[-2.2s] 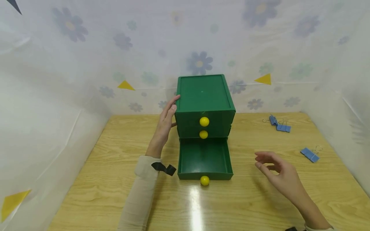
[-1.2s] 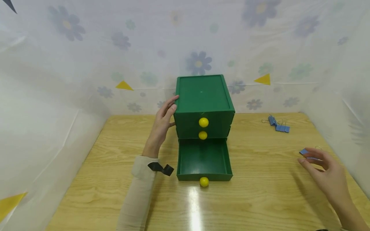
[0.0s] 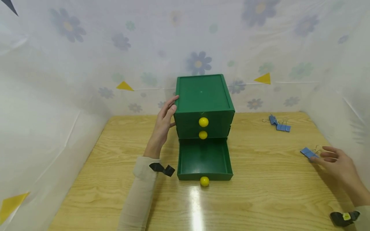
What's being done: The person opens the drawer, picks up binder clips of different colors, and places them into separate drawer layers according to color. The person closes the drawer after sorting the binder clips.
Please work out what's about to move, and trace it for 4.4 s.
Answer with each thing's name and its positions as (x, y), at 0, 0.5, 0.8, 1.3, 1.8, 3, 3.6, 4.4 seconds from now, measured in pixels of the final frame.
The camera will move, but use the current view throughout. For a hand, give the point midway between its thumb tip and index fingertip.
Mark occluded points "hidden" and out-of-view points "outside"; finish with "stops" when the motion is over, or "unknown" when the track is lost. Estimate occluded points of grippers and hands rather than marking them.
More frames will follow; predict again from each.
blue binder clip: (309, 154) (310, 154) (310, 155) (310, 153) (305, 146) (283, 122) (267, 126) (250, 131)
right hand: (320, 153) (312, 156) (312, 156) (311, 155) (308, 148) (288, 123) (274, 127) (258, 131)

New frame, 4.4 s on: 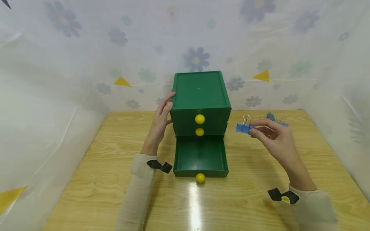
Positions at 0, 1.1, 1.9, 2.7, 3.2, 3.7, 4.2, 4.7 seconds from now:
blue binder clip: (245, 129) (214, 146) (198, 154) (185, 164) (184, 164) stops
right hand: (254, 129) (221, 146) (205, 152) (190, 160) (189, 162) (191, 160) (200, 150) unknown

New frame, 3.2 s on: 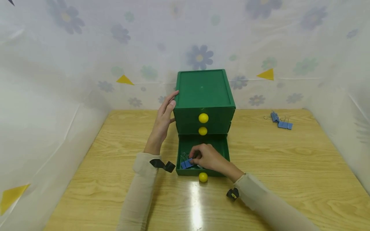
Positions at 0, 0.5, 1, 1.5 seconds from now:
right hand: (192, 161) (194, 159) (203, 149) unknown

